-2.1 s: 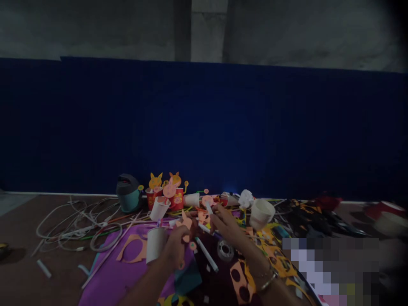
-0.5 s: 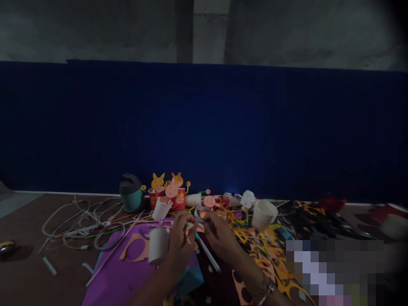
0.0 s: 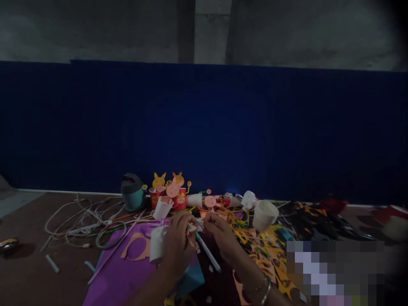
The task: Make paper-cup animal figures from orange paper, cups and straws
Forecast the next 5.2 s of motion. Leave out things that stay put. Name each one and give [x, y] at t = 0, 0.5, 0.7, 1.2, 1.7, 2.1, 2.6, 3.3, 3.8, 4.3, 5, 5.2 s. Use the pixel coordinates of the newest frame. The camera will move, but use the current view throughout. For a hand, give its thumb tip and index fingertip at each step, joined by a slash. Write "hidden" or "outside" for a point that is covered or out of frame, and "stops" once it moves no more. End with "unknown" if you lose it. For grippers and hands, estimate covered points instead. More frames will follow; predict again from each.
white paper cup with straws: [158, 244] [158, 244] [158, 244] [158, 244] [162, 247] [164, 249] [172, 249] [175, 250] [174, 253] [175, 252] [169, 275] [168, 276]
thin roll of white tape: [203, 223] [224, 208] [225, 216] [224, 217] [222, 218] stops
left hand: [193, 226]/[197, 225] [177, 205]/[177, 208] [188, 213]/[188, 216] [193, 218]/[194, 214] unknown
right hand: [204, 223]/[207, 227] [220, 216]/[218, 215] [219, 222]/[214, 217] [208, 219]/[207, 223] [184, 216]/[186, 221] [175, 217]/[180, 211] [179, 221]/[185, 206] [183, 221]/[184, 223] [182, 224]/[183, 222] [181, 226]/[182, 226] [179, 251]/[184, 242] [182, 250]/[182, 243]

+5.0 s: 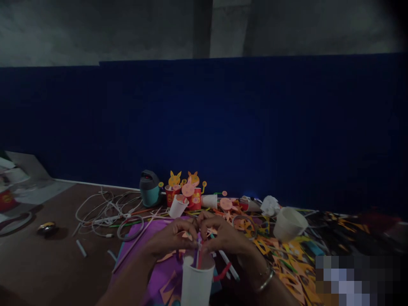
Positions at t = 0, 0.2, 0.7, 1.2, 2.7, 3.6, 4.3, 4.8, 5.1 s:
white paper cup with straws: [197, 282] [197, 283] [199, 268] [197, 249] [196, 243] [196, 241] [206, 257] [215, 271] [221, 261]
left hand: [201, 248]/[199, 246] [202, 247]/[200, 245] [197, 236]/[199, 228] [197, 230]/[199, 217] [194, 225]/[195, 228] [193, 225]/[196, 225] unknown
right hand: [201, 254]/[204, 245] [204, 254]/[202, 245] [203, 236]/[205, 234] [203, 222]/[206, 223] [201, 222]/[200, 226] [201, 223]/[199, 226] [217, 212]/[213, 211] [197, 228]/[193, 230] [205, 213]/[201, 213]

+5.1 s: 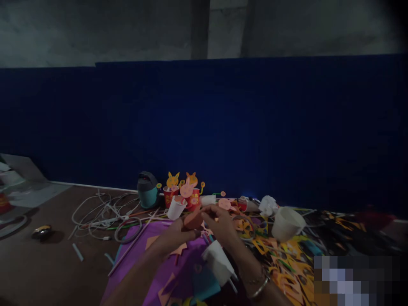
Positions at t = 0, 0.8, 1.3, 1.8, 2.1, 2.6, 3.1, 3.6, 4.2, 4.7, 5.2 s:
white paper cup with straws: [218, 263] [219, 261] [219, 259] [212, 257] [212, 259] [211, 260] [210, 259] [209, 262] [206, 269] [207, 259] [204, 235]
orange paper bunny face: [193, 220] [208, 217] [208, 223] [206, 220] [204, 222] [204, 223] [201, 222] [201, 223] [201, 226] [197, 220] [187, 210]
left hand: [201, 234]/[202, 218] [203, 230]/[201, 235] [208, 240]/[210, 237] [205, 236]/[208, 229] [208, 237]/[211, 229] [209, 238]/[211, 229] [205, 233]/[207, 233] [204, 235]/[206, 235] [206, 240]/[208, 238] [203, 228]/[203, 229] [193, 214]/[194, 213]
right hand: [203, 214]/[199, 214] [210, 214]/[213, 215] [212, 225]/[208, 218] [209, 221]/[208, 214] [207, 224]/[206, 216] [206, 225]/[206, 216] [204, 225]/[204, 218] [204, 226]/[202, 220] [206, 231]/[203, 223] [203, 221]/[201, 213] [203, 239]/[197, 211]

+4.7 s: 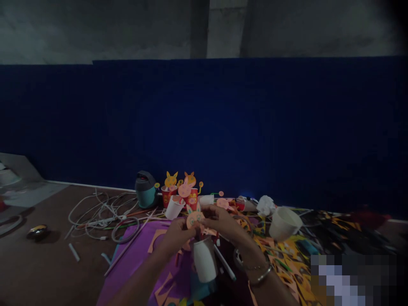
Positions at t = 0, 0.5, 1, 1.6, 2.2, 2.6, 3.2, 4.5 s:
white paper cup with straws: [205, 259] [200, 236] [198, 234] [199, 231] [199, 225] [205, 231] [187, 212] hidden
orange paper bunny face: [195, 220] [185, 210] [185, 211] [192, 200] [204, 197] [210, 205] [184, 188] hidden
left hand: [200, 228]/[201, 229] [191, 214]/[192, 213] [191, 214]/[192, 211] [185, 207]/[180, 198] [202, 229]/[202, 215] [207, 238]/[207, 223] [188, 212]/[185, 204] unknown
right hand: [201, 221]/[199, 213] [200, 239]/[195, 211] [201, 242]/[194, 211] [202, 232]/[198, 205] [209, 204]/[206, 196] [206, 212]/[204, 209] [213, 233]/[212, 233] [211, 238]/[206, 236]

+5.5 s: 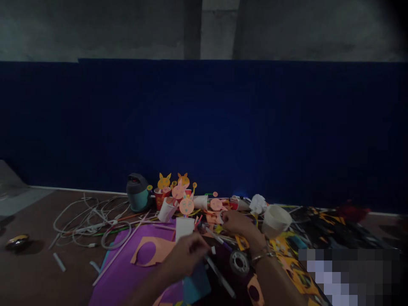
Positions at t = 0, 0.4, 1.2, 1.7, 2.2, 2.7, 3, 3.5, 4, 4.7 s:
thin roll of white tape: hidden [228, 202] [216, 204] [212, 208] [210, 210] [209, 215] [221, 206] [248, 221] stops
left hand: [207, 252]/[210, 254] outside [205, 221]/[207, 203] [206, 217]/[207, 216] [205, 220]/[206, 223] [204, 224]/[204, 229] [200, 212]/[199, 217] [205, 214]/[204, 219] [203, 212]/[207, 210] [204, 213]/[208, 215]
right hand: [226, 227]/[225, 227] [227, 191]/[223, 198] [216, 215]/[214, 222] [212, 220]/[208, 227] [212, 219]/[208, 228] [210, 220]/[216, 234] [217, 215]/[214, 221] [214, 212]/[212, 215] [215, 213]/[212, 213] [211, 218]/[213, 210]

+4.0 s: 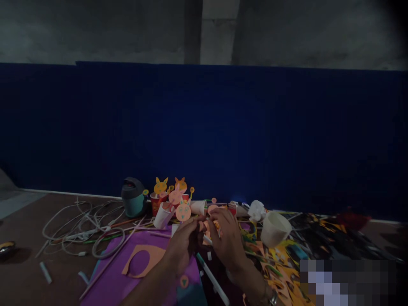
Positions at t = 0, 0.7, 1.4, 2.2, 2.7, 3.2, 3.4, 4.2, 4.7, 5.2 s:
left hand: [200, 220]/[204, 217] [201, 220]/[205, 223] [201, 222]/[203, 228] [202, 224]/[203, 229] [205, 229]/[204, 235] [203, 225]/[202, 232] [202, 224]/[202, 232] [200, 225]/[203, 228] stops
right hand: [213, 221]/[209, 221] [208, 226]/[210, 218] [206, 223]/[206, 227] [207, 222]/[209, 228] [207, 223]/[208, 228] [206, 223]/[207, 229] [207, 221]/[207, 229] [210, 225]/[204, 225] [209, 226]/[204, 228] [209, 227]/[204, 229]

